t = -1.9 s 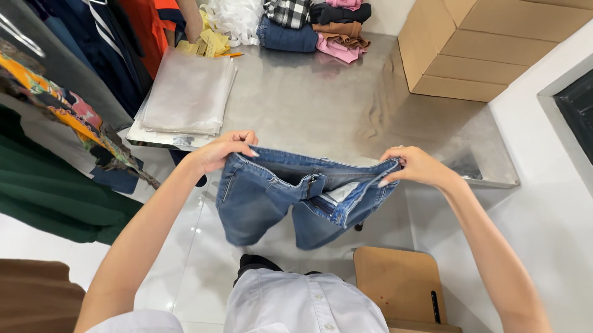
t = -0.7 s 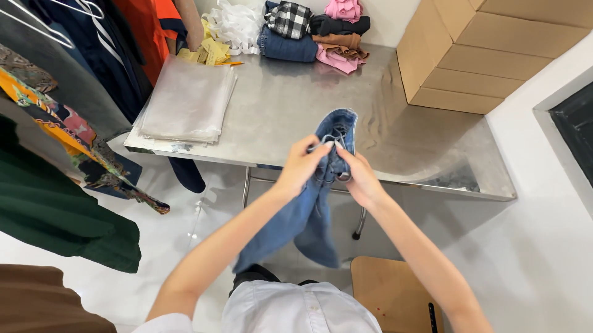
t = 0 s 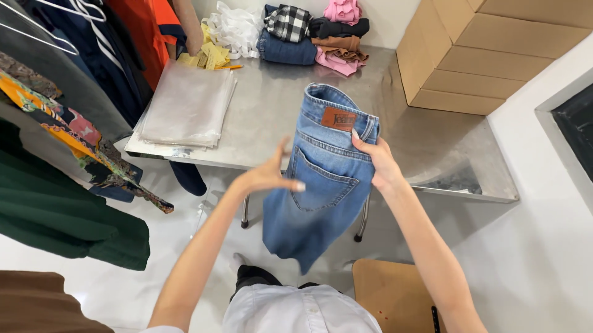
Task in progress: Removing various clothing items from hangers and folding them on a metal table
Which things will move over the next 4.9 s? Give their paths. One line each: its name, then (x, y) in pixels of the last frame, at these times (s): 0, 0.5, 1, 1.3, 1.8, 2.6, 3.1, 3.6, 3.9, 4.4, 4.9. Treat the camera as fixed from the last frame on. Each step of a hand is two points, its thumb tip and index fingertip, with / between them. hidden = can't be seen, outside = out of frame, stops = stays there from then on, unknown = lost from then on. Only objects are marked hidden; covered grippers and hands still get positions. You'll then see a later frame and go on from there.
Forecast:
light blue jeans: (320, 180) (324, 190) (321, 170) (323, 162) (314, 182) (307, 164) (322, 197) (324, 207) (312, 227) (298, 205) (296, 203)
left hand: (307, 193)/(289, 138) (327, 150)/(309, 151) (298, 169)/(288, 155) (300, 168)/(297, 133) (314, 145)/(302, 128) (255, 156)/(296, 187) (275, 168)/(297, 175) (294, 184)/(292, 171) (292, 171)/(294, 177) (258, 180)/(244, 178) (275, 179)/(266, 179)
right hand: (343, 132)/(348, 131) (372, 144)/(363, 157) (354, 169)/(360, 156) (359, 163)/(373, 140) (382, 144)/(382, 136) (337, 142)/(335, 145) (342, 177)/(343, 180) (357, 206)/(357, 212) (324, 208)/(328, 210) (325, 188)/(329, 192) (326, 194)/(342, 152)

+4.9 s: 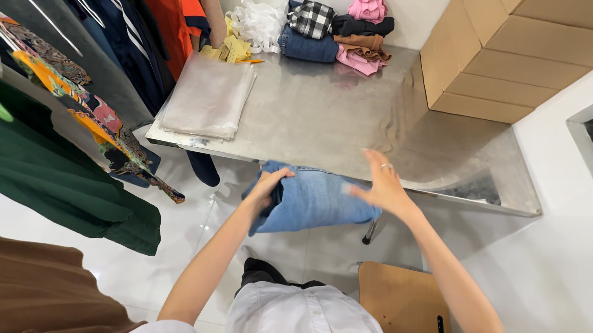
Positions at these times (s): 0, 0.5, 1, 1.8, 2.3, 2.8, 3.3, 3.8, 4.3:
light blue jeans: (313, 199) (323, 188) (326, 188) (331, 155) (334, 134) (320, 165) (349, 170) (334, 143) (327, 141)
left hand: (294, 174)/(284, 173) (275, 151)/(291, 169) (300, 148)/(310, 161) (322, 195)/(280, 146) (317, 168)/(285, 146) (296, 170)/(295, 141) (316, 186)/(312, 163) (291, 130)/(301, 134) (306, 133)/(295, 136)
right hand: (346, 191)/(363, 151) (338, 173)/(349, 163) (332, 168)/(325, 173) (335, 154)/(318, 157) (342, 146)/(324, 145) (355, 166)/(386, 115) (363, 151)/(366, 145) (374, 149)/(377, 135) (326, 166)/(320, 154)

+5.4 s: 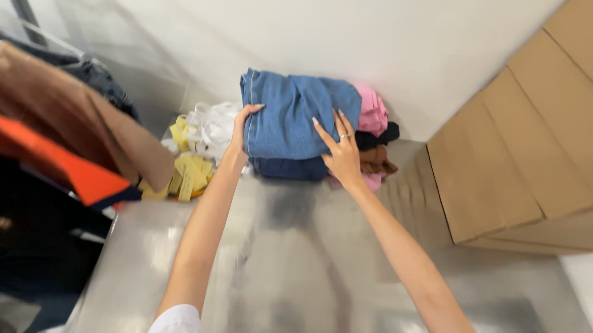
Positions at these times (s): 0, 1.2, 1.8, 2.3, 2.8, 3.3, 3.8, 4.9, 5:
light blue jeans: (298, 116) (288, 118) (290, 119) (288, 124) stops
left hand: (261, 107)/(262, 104) (302, 120)/(301, 107) (302, 119)/(301, 111) (290, 172)/(294, 170) (305, 265)/(314, 263) outside outside outside outside
right hand: (322, 145)/(313, 122) (298, 149)/(301, 125) (306, 160)/(303, 140) (324, 199)/(325, 186) (378, 277)/(389, 253) outside outside outside outside

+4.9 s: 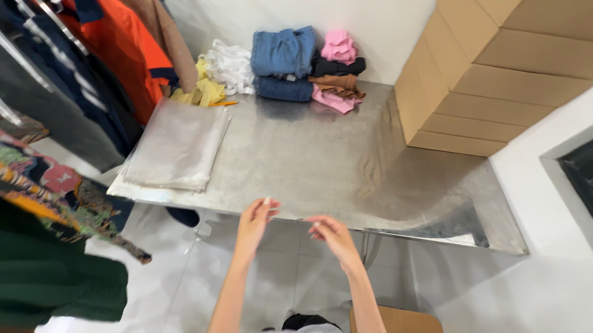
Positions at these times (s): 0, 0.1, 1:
left hand: (268, 200)/(277, 201) (275, 197)/(284, 198) (239, 200)/(248, 200)
right hand: (315, 223)/(308, 218) (324, 217)/(318, 210) (293, 212)/(287, 209)

